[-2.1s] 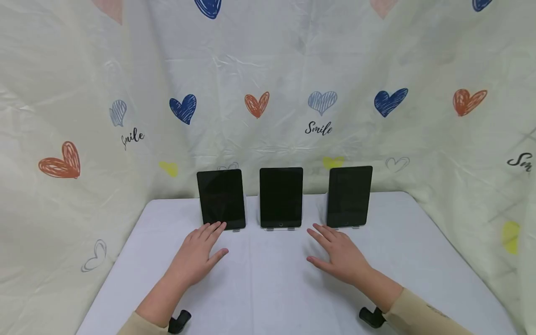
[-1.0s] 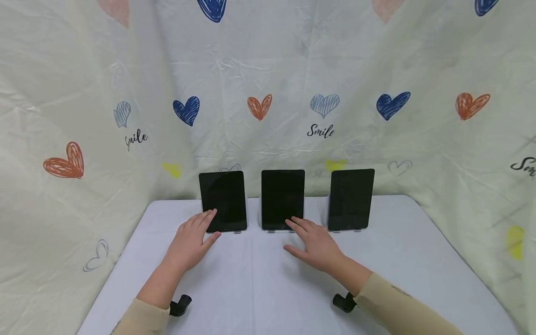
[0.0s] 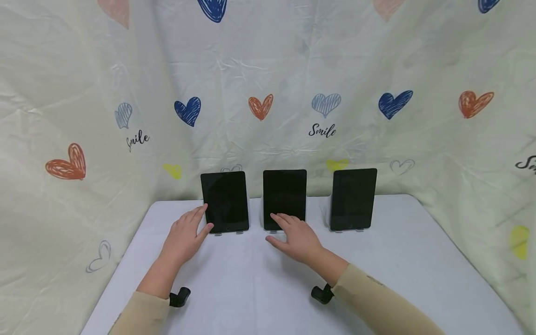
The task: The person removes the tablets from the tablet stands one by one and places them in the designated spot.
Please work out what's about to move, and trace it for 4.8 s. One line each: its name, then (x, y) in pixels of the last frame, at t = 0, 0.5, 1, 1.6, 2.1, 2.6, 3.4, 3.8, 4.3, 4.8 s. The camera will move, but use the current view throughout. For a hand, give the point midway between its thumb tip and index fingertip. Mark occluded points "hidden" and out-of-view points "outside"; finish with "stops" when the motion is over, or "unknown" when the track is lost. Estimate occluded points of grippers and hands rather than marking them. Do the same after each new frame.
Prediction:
left hand: (215, 217) (211, 209) (209, 206) (211, 199) (211, 197) (209, 199) stops
right hand: (276, 227) (269, 221) (262, 213) (255, 204) (251, 198) stops

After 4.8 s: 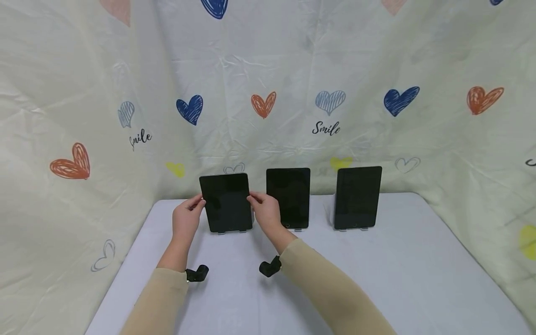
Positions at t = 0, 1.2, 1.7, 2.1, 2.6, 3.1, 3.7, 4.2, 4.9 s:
black tablet: (226, 203) (235, 215) (238, 224) (239, 232) (237, 242) (235, 251) (231, 262) (229, 270) (226, 277)
left hand: (209, 197) (217, 205) (219, 211) (219, 217) (218, 225) (216, 236) (212, 248) (210, 255) (209, 263)
right hand: (254, 195) (265, 202) (268, 209) (268, 216) (267, 224) (264, 233) (259, 244) (257, 251) (256, 261)

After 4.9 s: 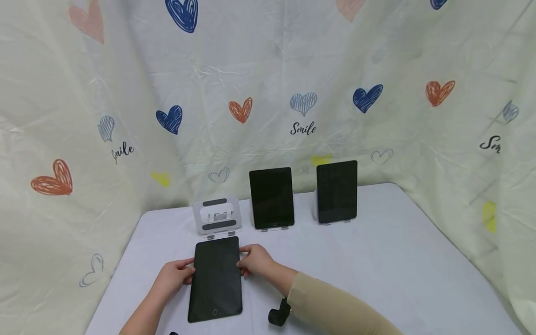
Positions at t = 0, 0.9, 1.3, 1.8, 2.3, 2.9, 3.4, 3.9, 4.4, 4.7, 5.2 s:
left hand: (199, 266) (200, 266) (199, 264) (200, 264) (199, 264) (200, 259) (210, 248) (229, 238) (239, 226) (244, 219) (254, 206)
right hand: (244, 260) (244, 259) (244, 258) (245, 258) (245, 257) (247, 253) (256, 245) (273, 239) (288, 231) (295, 219) (298, 202)

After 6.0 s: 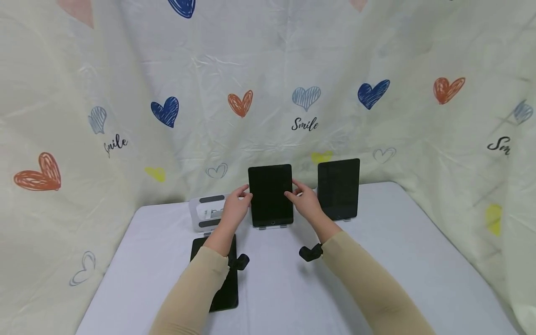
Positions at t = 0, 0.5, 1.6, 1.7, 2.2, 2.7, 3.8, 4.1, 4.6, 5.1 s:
black tablet: (271, 195) (272, 195) (272, 197) (272, 197) (272, 197) (271, 197) (275, 215) (276, 224) (281, 242) (284, 256)
left hand: (256, 189) (259, 190) (256, 190) (256, 190) (256, 191) (256, 191) (258, 206) (258, 214) (262, 231) (265, 247)
right hand: (295, 186) (295, 187) (299, 188) (299, 188) (299, 189) (299, 188) (303, 202) (304, 211) (308, 227) (309, 239)

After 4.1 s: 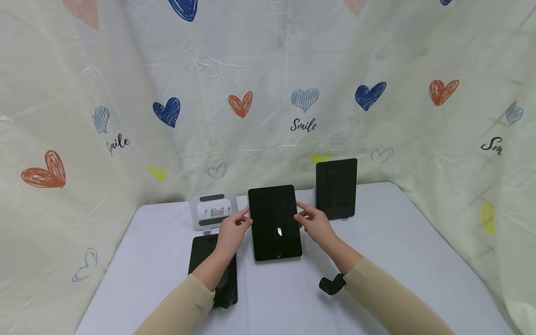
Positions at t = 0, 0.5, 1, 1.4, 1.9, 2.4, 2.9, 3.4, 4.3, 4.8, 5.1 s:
black tablet: (275, 222) (279, 240) (283, 254) (283, 260) (283, 264) stops
left hand: (257, 212) (261, 230) (264, 245) (265, 252) (266, 260) (265, 261) (264, 261) (264, 254) (274, 243) (289, 231) (297, 218)
right hand: (303, 209) (306, 225) (307, 237) (307, 245) (307, 249) (305, 251) (305, 251) (307, 250) (321, 236) (336, 225) (344, 216)

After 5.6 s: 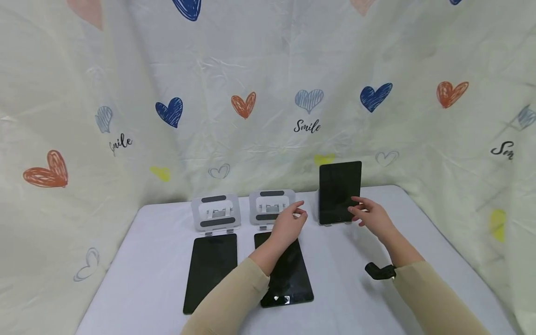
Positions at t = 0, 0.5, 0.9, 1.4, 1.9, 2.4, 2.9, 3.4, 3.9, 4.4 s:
black tablet: (340, 193) (340, 193) (339, 193) (340, 193) (341, 194) (342, 194) (342, 194) (343, 199) (343, 213) (351, 230)
left hand: (313, 208) (325, 198) (329, 191) (328, 190) (328, 190) (328, 191) (329, 191) (328, 195) (327, 205) (333, 222)
right hand: (358, 203) (368, 188) (369, 183) (367, 184) (371, 186) (372, 186) (374, 185) (375, 190) (375, 201) (379, 216)

